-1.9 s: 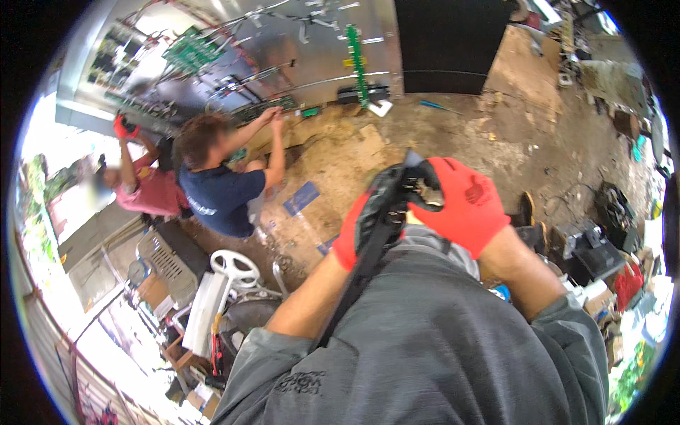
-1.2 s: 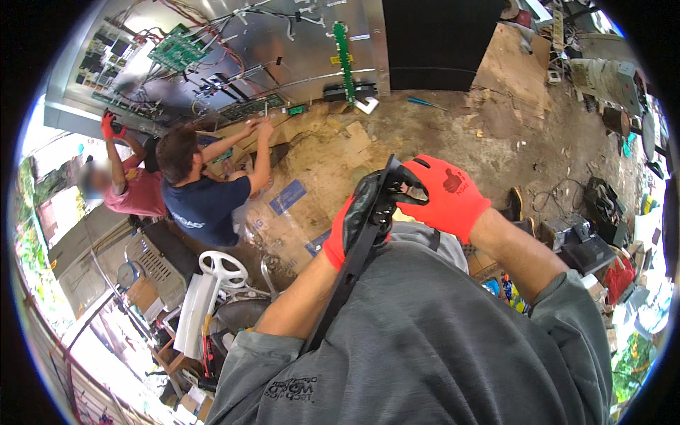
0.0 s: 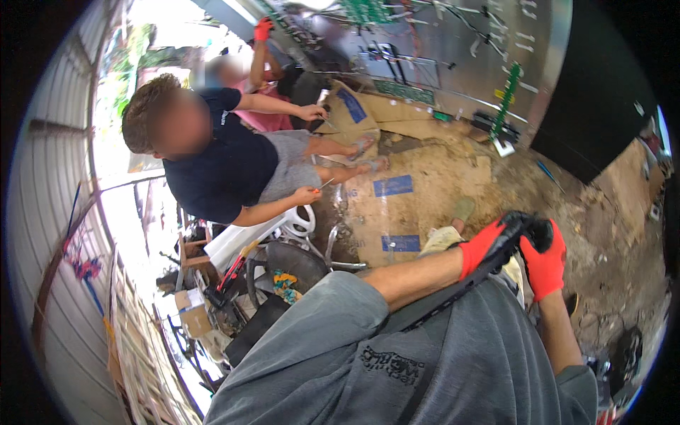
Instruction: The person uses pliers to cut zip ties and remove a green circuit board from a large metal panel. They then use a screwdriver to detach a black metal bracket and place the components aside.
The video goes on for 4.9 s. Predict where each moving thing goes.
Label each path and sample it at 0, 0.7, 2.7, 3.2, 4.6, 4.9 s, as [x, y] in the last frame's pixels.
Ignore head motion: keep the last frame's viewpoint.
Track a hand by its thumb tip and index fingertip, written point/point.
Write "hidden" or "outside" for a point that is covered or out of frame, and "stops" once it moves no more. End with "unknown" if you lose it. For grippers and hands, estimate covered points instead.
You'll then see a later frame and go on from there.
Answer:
long black metal bracket with power switch: [459, 288] [456, 278] [451, 186] [454, 174] stops
left hand: [512, 222]/[522, 228] [514, 226]/[524, 227] [505, 198]/[524, 178] [511, 170]/[517, 173] [532, 151]/[538, 168] [532, 161]/[540, 167]
right hand: [525, 238]/[531, 229] [520, 252]/[532, 235] [528, 196]/[550, 178] [532, 186]/[549, 179] [525, 185]/[546, 174] [525, 180]/[543, 174]

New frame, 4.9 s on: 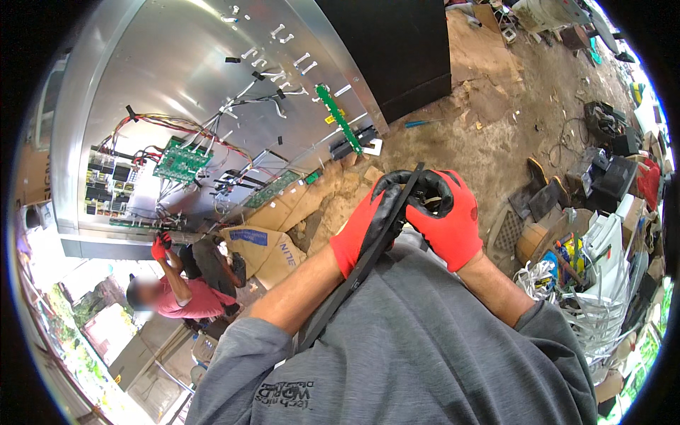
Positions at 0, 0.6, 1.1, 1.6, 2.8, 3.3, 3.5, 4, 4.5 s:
long black metal bracket with power switch: [362, 267] [365, 270] [379, 273] [356, 268] [465, 217] [464, 221] [456, 222] [450, 236] [462, 217]
left hand: [402, 191]/[411, 176] [400, 195]/[412, 188] [413, 199]/[423, 188] [378, 209]/[394, 204] [416, 131]/[418, 115] [410, 149]/[412, 125] [391, 157]/[394, 136] [366, 206]/[358, 180] [381, 192]/[378, 179]
right hand: [411, 206]/[419, 181] [420, 212]/[423, 193] [425, 217]/[428, 195] [410, 218]/[408, 186] [445, 115]/[422, 93] [421, 122]/[400, 106] [405, 134]/[384, 122] [372, 171]/[349, 165] [383, 184]/[358, 182]

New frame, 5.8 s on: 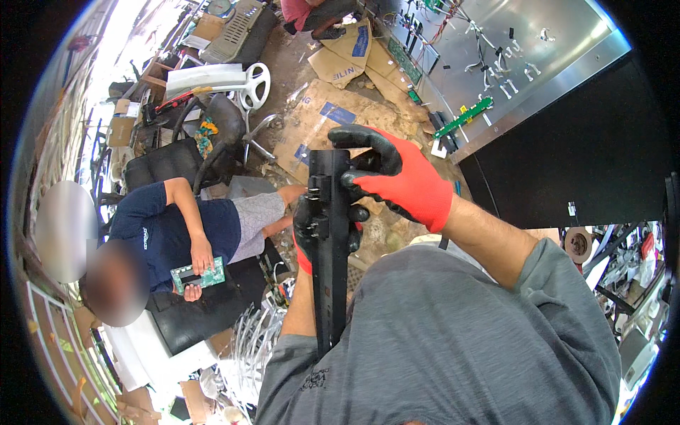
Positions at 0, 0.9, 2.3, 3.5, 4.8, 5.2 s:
long black metal bracket with power switch: [330, 260] [330, 268] [358, 291] [302, 199] [443, 301] [433, 309]
left hand: [295, 199]/[341, 178] [329, 221]/[322, 183] [355, 249]/[363, 211] [325, 222]/[287, 193] [435, 321]/[437, 272] [423, 323]/[426, 281]
right hand: [354, 180]/[339, 137] [353, 175]/[340, 164] [389, 209]/[373, 196] [350, 193]/[341, 196] [462, 293]/[450, 285] [451, 306]/[442, 294]

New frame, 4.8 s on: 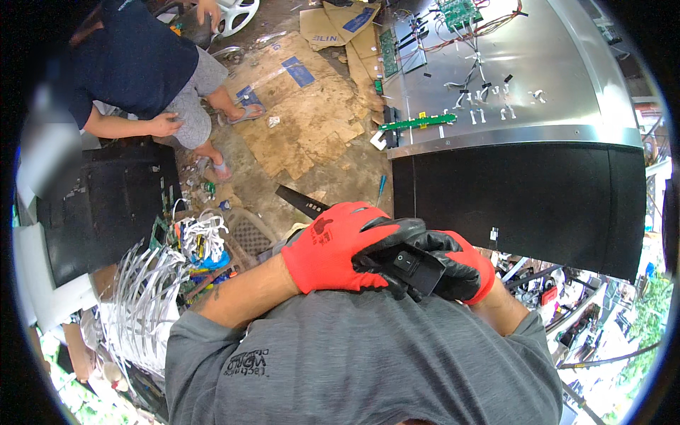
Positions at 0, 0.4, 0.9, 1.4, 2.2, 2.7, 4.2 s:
long black metal bracket with power switch: [398, 263] [389, 269] [376, 267] [373, 264] [355, 178] [290, 75] [328, 170]
left hand: [384, 285]/[401, 229] [371, 285]/[389, 236] [361, 286]/[384, 238] [356, 283]/[375, 234] [335, 178]/[335, 110] outside [364, 97]/[370, 79]
right hand: [425, 257]/[404, 249] [416, 267]/[398, 255] [406, 262]/[388, 256] [410, 265]/[388, 249] [379, 167]/[357, 173] outside [387, 101]/[392, 77]

